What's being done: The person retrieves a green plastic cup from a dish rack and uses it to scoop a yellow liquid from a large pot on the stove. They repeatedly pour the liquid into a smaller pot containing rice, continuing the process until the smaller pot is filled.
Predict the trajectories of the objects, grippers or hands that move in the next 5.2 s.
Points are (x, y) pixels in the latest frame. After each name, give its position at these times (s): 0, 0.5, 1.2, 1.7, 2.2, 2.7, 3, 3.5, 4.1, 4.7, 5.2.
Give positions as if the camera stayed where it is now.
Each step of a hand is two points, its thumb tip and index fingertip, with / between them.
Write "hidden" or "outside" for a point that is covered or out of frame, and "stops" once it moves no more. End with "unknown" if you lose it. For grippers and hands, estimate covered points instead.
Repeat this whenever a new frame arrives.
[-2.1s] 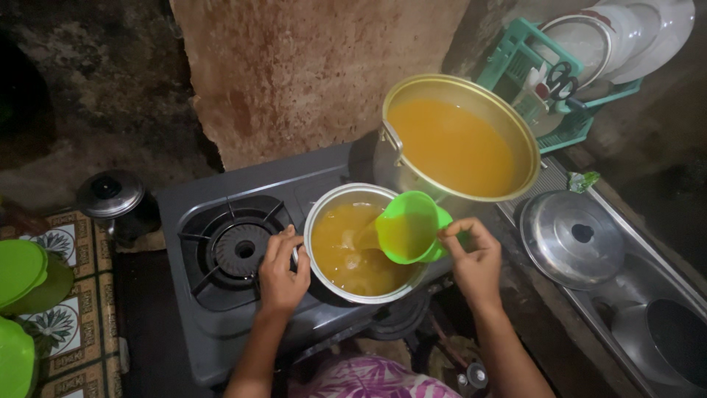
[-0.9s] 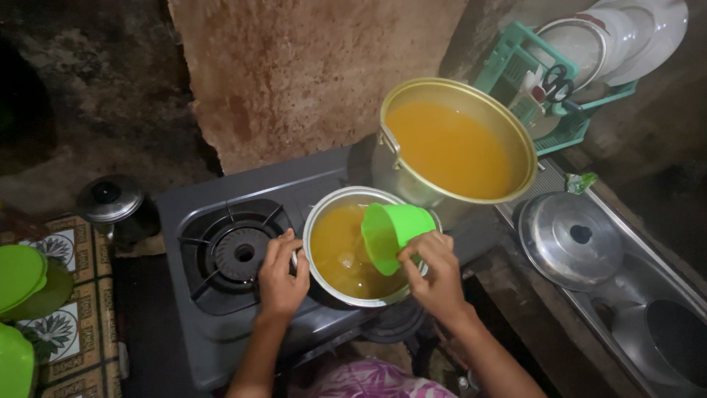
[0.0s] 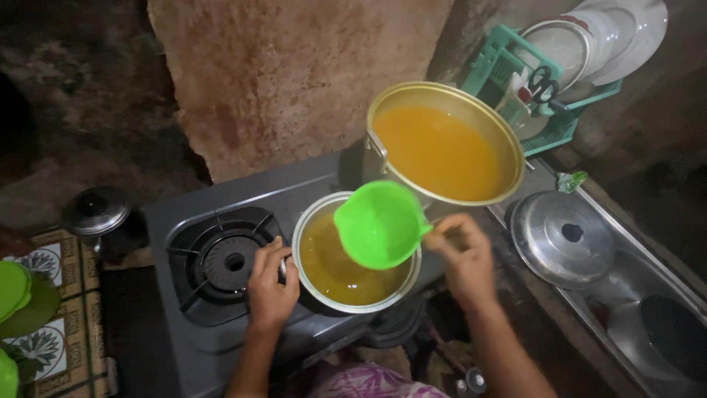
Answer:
green plastic measuring cup: (381, 226) (485, 161) (444, 177) (451, 161) (447, 191) (411, 236) (403, 238) stops
right hand: (430, 239)/(438, 232) (482, 178)/(482, 173) (472, 160)/(472, 154) (502, 160)/(508, 151) (509, 198)/(517, 188) (464, 246)/(476, 237) (452, 247)/(464, 239) (446, 248)/(459, 239) (445, 246)/(458, 239) (443, 246)/(456, 239) (441, 247)/(452, 241)

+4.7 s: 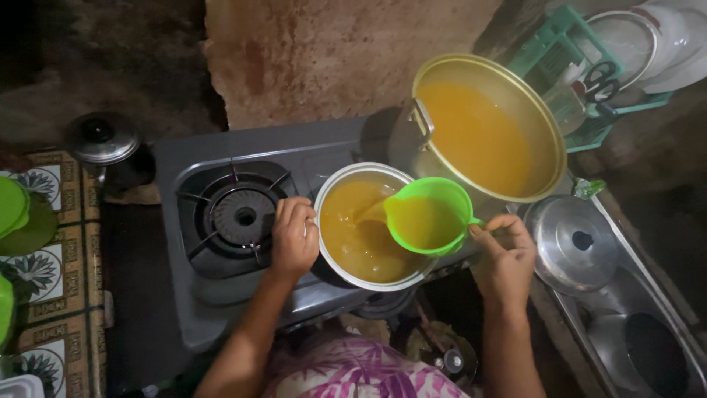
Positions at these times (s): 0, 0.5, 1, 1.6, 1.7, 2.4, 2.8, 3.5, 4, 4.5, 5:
green plastic measuring cup: (430, 217) (429, 217) (428, 215) (429, 216) (429, 215) (431, 215) (430, 214) (431, 213) (432, 213) (442, 211) (443, 206)
right hand: (474, 230)/(490, 226) (473, 231)/(487, 227) (469, 230)/(481, 228) (470, 232)/(479, 231) (469, 232)/(478, 231) (465, 234)/(473, 233) (464, 233)/(471, 235) (460, 233)/(465, 236) (456, 235)/(459, 238) (455, 239)/(455, 242) (446, 261)/(442, 252)

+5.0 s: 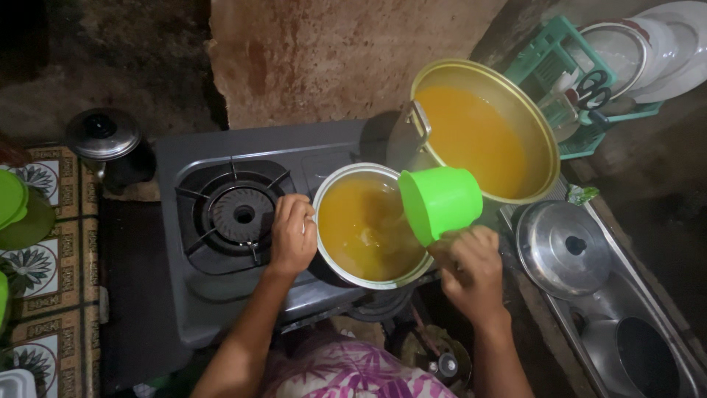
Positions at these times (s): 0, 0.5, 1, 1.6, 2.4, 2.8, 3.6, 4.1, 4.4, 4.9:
green plastic measuring cup: (440, 205) (448, 201) (535, 146) (528, 154) (504, 151) (525, 155) (464, 222) (460, 223) stops
right hand: (442, 259)/(438, 250) (506, 224)/(512, 220) (551, 168)/(559, 160) (522, 168)/(526, 161) (550, 156)/(558, 147) (582, 170)/(589, 162) (510, 241)/(522, 237) (501, 241)/(512, 238) stops

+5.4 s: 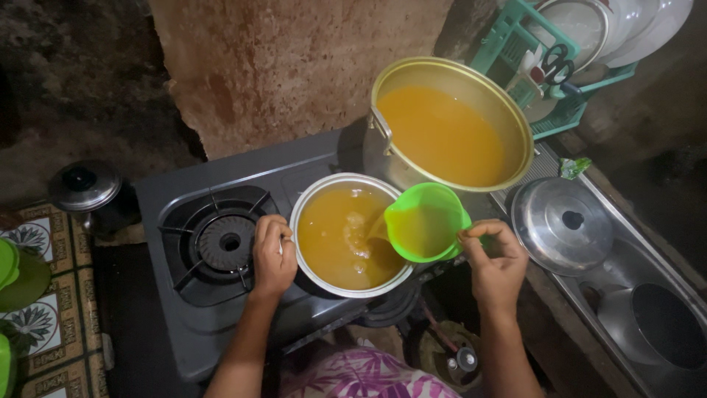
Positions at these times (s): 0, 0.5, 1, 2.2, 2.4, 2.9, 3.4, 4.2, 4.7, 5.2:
right hand: (465, 235)/(469, 233) (463, 235)/(467, 235) (462, 238)/(465, 238) (453, 236)/(457, 239) (453, 238)/(456, 239) (450, 240)/(451, 241) (442, 239)/(447, 240) (434, 248)/(438, 248) (423, 259)/(426, 238) (421, 260)/(433, 237)

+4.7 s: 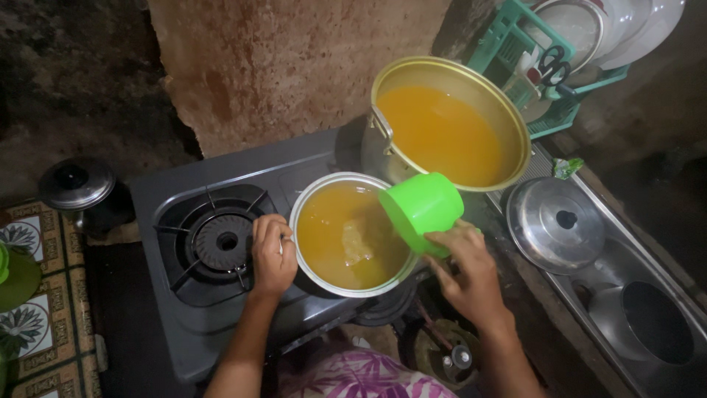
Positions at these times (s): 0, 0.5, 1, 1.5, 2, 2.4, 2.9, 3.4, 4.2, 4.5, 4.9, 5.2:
green plastic measuring cup: (422, 211) (428, 214) (422, 218) (490, 135) (497, 133) (465, 144) (469, 131) (472, 151) (440, 210) (442, 217) stops
left hand: (284, 237)/(288, 233) (285, 237)/(288, 232) (287, 233)/(289, 228) (288, 232)/(289, 225) (283, 221)/(291, 223) (283, 221)/(291, 222) (285, 221)/(293, 223) (287, 226)/(293, 227) stops
right hand: (425, 258)/(427, 237) (423, 259)/(435, 237) (445, 239)/(460, 217) (526, 157)/(526, 152) (498, 145)/(506, 134) (481, 154)/(490, 140) (513, 134)/(508, 139) (535, 154)/(523, 153) (496, 215)/(492, 210) (492, 220)/(493, 216) stops

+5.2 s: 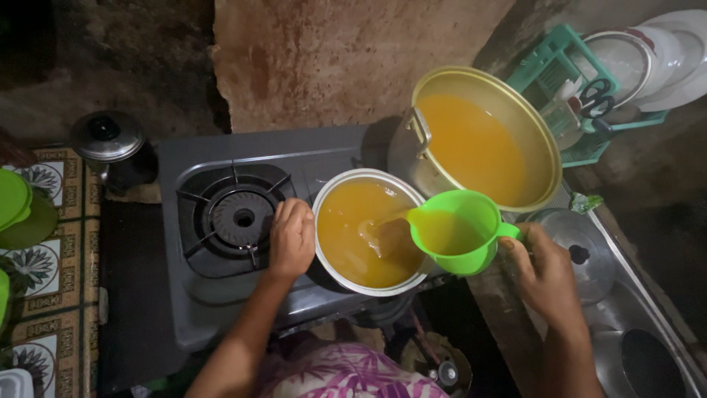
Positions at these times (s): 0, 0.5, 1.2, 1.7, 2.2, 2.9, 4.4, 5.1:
right hand: (505, 241)/(506, 238) (503, 242)/(507, 234) (505, 244)/(505, 239) (504, 242)/(506, 237) (502, 245)/(504, 235) (494, 246)/(498, 239) (477, 250)/(488, 231) (469, 252)/(477, 232)

